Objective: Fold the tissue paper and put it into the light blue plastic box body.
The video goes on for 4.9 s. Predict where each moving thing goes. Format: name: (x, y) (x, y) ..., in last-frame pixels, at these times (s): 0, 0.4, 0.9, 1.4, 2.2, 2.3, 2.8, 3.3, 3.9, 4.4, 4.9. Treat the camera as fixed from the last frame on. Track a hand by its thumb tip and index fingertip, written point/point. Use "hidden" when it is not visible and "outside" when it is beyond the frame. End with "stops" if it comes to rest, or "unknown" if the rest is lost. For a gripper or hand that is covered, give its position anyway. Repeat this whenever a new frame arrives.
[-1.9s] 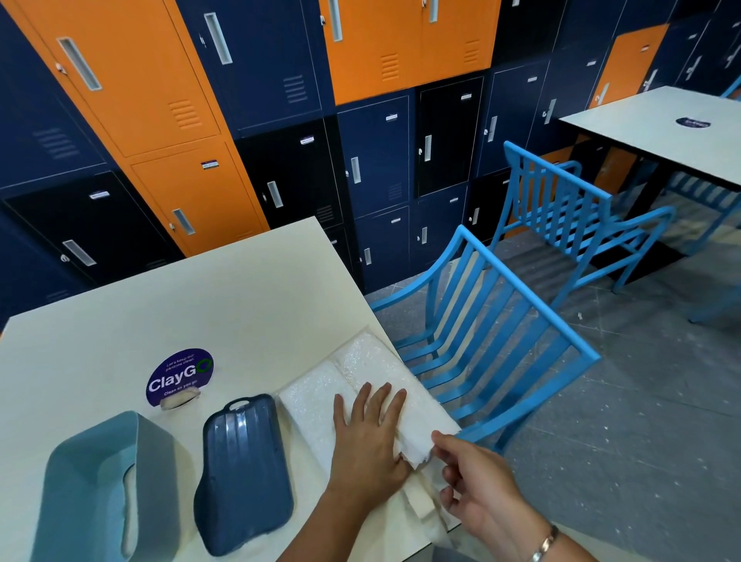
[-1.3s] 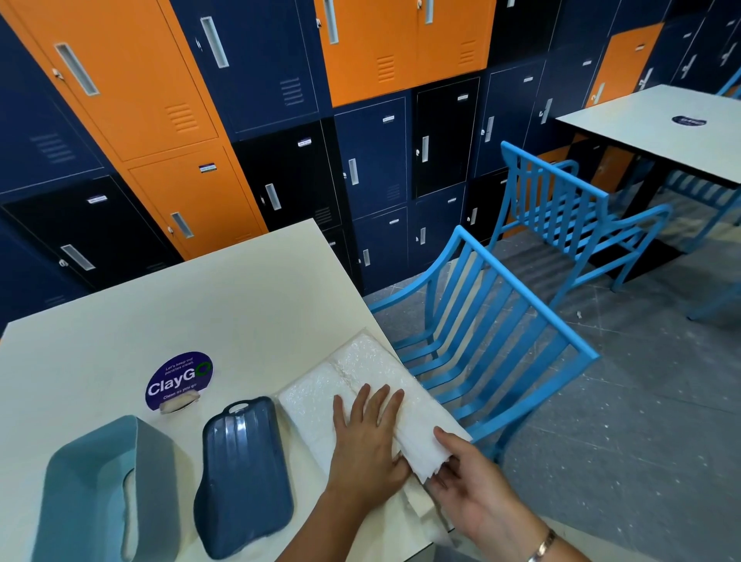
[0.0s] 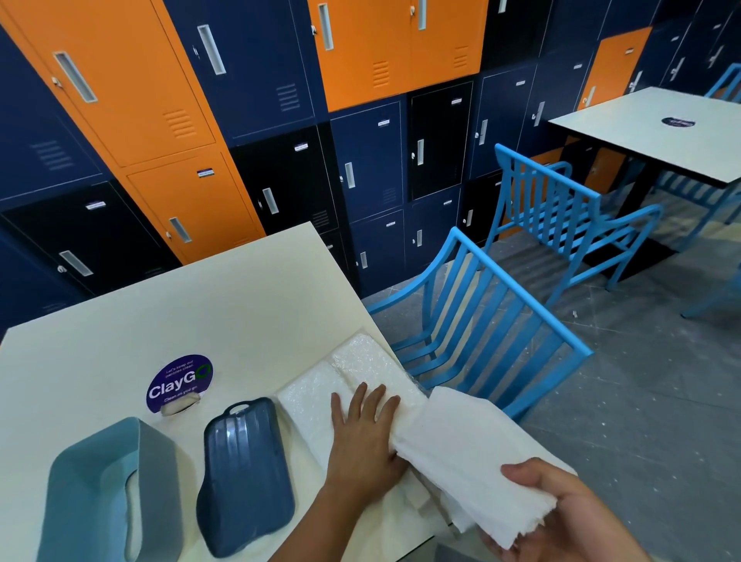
white tissue stack: (477, 461) (485, 399) (284, 398) (138, 468) outside outside outside (36, 538) (18, 499) (102, 506) (96, 510)
left hand: (409, 450)/(396, 398) (407, 421)/(390, 380) (226, 385)/(312, 373) (88, 451)/(167, 430) outside/(12, 495) outside/(8, 502) outside outside/(22, 483) outside (56, 520)/(74, 511) (47, 542)/(70, 521)
right hand: (497, 482)/(475, 459) (487, 421)/(474, 374) (352, 489)/(318, 445) (118, 480)/(150, 418) outside/(18, 559) (7, 556)/(17, 530) (43, 521)/(22, 506) (88, 492)/(55, 473) (59, 458)/(14, 460) (147, 468)/(114, 481) (142, 480)/(117, 492)

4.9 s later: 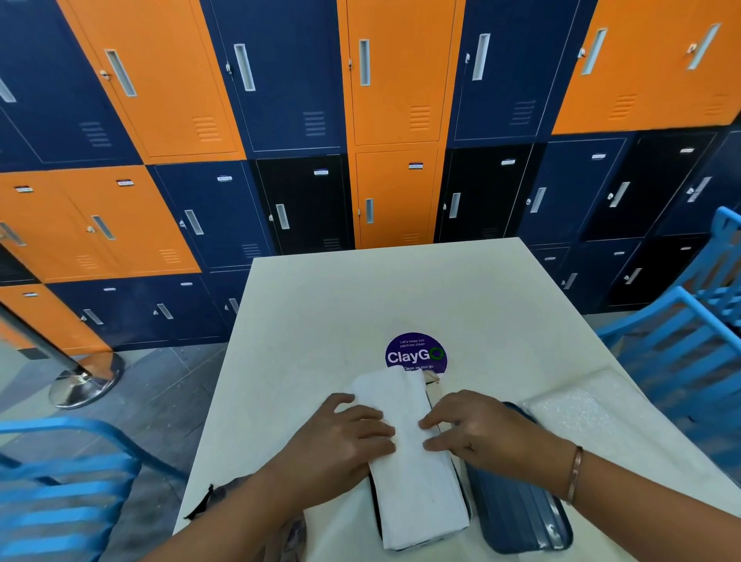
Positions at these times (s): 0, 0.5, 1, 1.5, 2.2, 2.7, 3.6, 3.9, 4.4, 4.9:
white tissue stack: (410, 458) (411, 475) (417, 476) (427, 482) (428, 482) (421, 465) (390, 444) (384, 443) (401, 455) (393, 449)
light blue plastic box body: (417, 473) (417, 473) (417, 472) (420, 476) (411, 478) (408, 477) (398, 479) (396, 480) (394, 484) (391, 483)
left hand: (369, 469)/(394, 459) (373, 457)/(377, 464) (394, 489)/(393, 474) (419, 492)/(412, 454) (416, 500)/(407, 424) (438, 494)/(418, 435) (433, 511)/(400, 437) (441, 513)/(410, 431) (429, 519)/(390, 425) (431, 519)/(398, 431)
right hand: (444, 445)/(425, 448) (457, 450)/(450, 458) (445, 459)/(455, 466) (429, 430)/(431, 446) (427, 424)/(438, 459) (426, 423)/(435, 459) (418, 427)/(428, 463) (416, 428)/(416, 463) (416, 430)/(420, 467) (521, 469)/(510, 448)

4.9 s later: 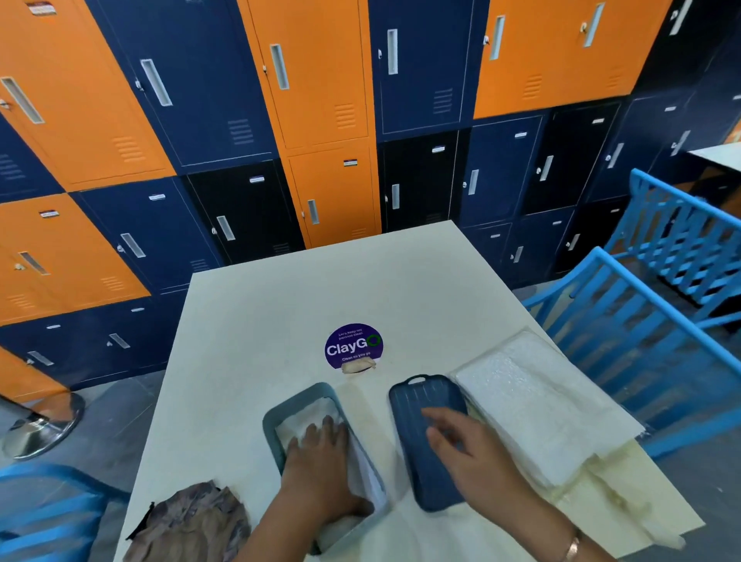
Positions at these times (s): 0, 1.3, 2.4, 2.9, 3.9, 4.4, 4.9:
white tissue stack: (324, 435) (334, 463) stops
white tissue stack: hidden (593, 399) (618, 414) (638, 422) (720, 412) (662, 409) (517, 452)
left hand: (365, 493)/(334, 418) (575, 392)/(548, 360) (575, 391)/(545, 361) (581, 392)/(547, 362) (557, 376)/(550, 365) (628, 447)/(622, 396) (517, 468)/(507, 446)
right hand: (432, 431)/(422, 415) (614, 434)/(619, 438) (647, 447)/(642, 446) (659, 445)/(654, 441) outside/(704, 389) (681, 395)/(655, 393) (535, 468)/(535, 414)

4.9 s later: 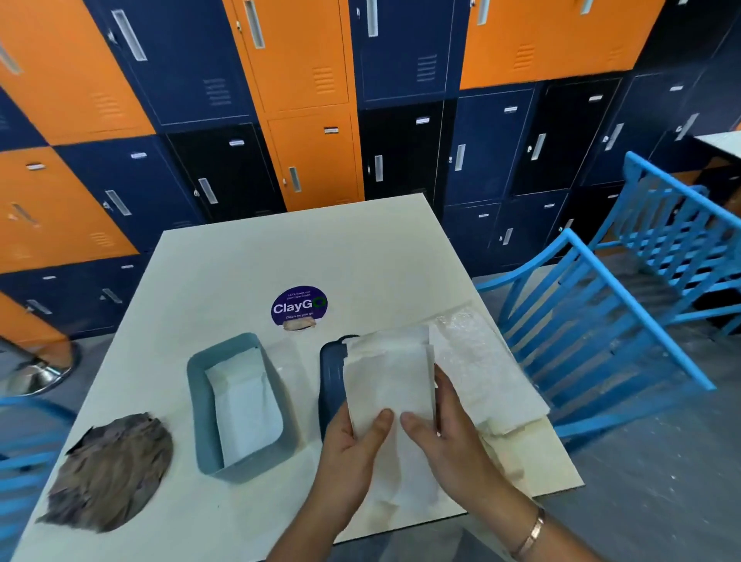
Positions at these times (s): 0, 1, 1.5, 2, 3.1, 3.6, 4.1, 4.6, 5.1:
white tissue stack: (391, 400) (337, 426) (217, 401) (207, 397) (236, 399) (230, 377) (271, 396) stops
left hand: (388, 413)/(387, 396) (321, 431)/(330, 420) (209, 396)/(190, 375) (214, 426)/(210, 415) (259, 436)/(252, 375) (276, 441)/(271, 377) (298, 349)/(305, 336) (492, 368)/(478, 338) (485, 357)/(459, 329)
right hand: (402, 414)/(415, 368) (372, 419)/(369, 389) (258, 382)/(249, 366) (242, 398)/(245, 393) (264, 404)/(255, 387) (373, 394)/(368, 372) (480, 395)/(477, 377) (540, 413)/(565, 401) (524, 422)/(522, 415)

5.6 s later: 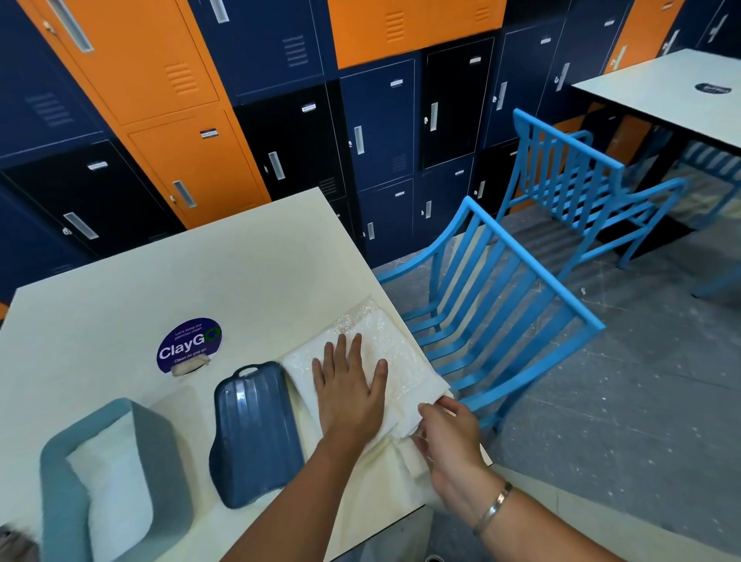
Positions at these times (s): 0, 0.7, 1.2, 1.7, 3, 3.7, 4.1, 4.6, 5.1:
white tissue stack: (405, 377) (402, 370) (410, 380) (424, 395) (435, 379) (309, 413) (276, 455) (260, 477) (177, 500)
left hand: (379, 362)/(354, 334) (403, 373)/(359, 333) (401, 370)/(357, 332) (401, 369)/(358, 334) (349, 375)/(362, 357) (309, 432)/(312, 423) (287, 485)/(286, 461) (268, 491)/(267, 468) (171, 500)/(161, 474)
right hand: (423, 408)/(428, 396) (424, 409)/(429, 408) (435, 420)/(442, 410) (450, 417)/(450, 410) (453, 366)/(463, 323) (343, 414)/(336, 356) (306, 470)/(278, 434) (291, 480)/(260, 464) (182, 493)/(169, 466)

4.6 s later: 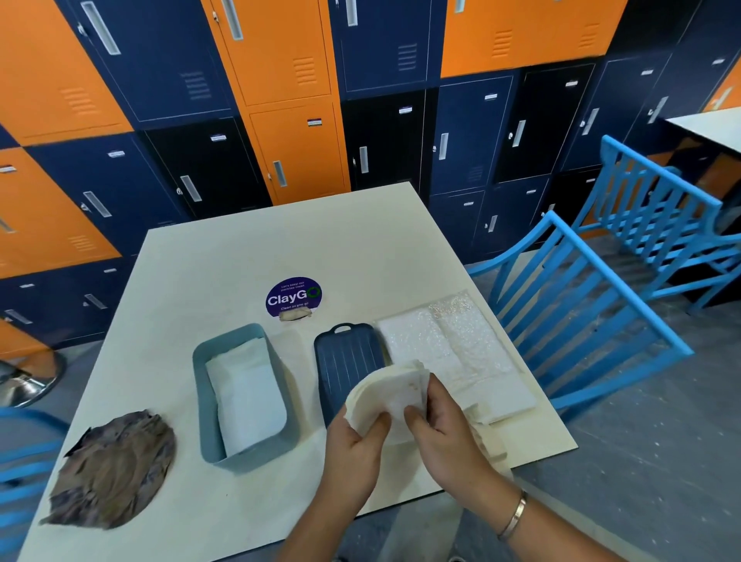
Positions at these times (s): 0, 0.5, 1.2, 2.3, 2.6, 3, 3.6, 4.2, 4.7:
white tissue stack: (388, 400) (346, 391) (238, 399) (240, 382) (241, 393) (243, 400) (261, 393) (271, 394) (271, 369)
light blue plastic box body: (245, 399) (245, 399) (245, 399) (249, 400) (249, 400) (249, 398) (263, 392) (263, 385) (257, 381)
left hand: (388, 416)/(388, 397) (331, 394)/(333, 368) (212, 426)/(225, 395) (206, 422)/(236, 413) (215, 436)/(233, 430) (241, 412)/(224, 397) (260, 422)/(254, 350) (264, 404)/(264, 347) (272, 415)/(272, 343)
right hand: (410, 410)/(397, 385) (349, 387)/(347, 362) (270, 376)/(253, 381) (301, 396)/(275, 404) (285, 383)/(278, 400) (245, 409)/(269, 384) (270, 406)/(254, 354) (262, 360)/(248, 354) (374, 356)/(360, 332)

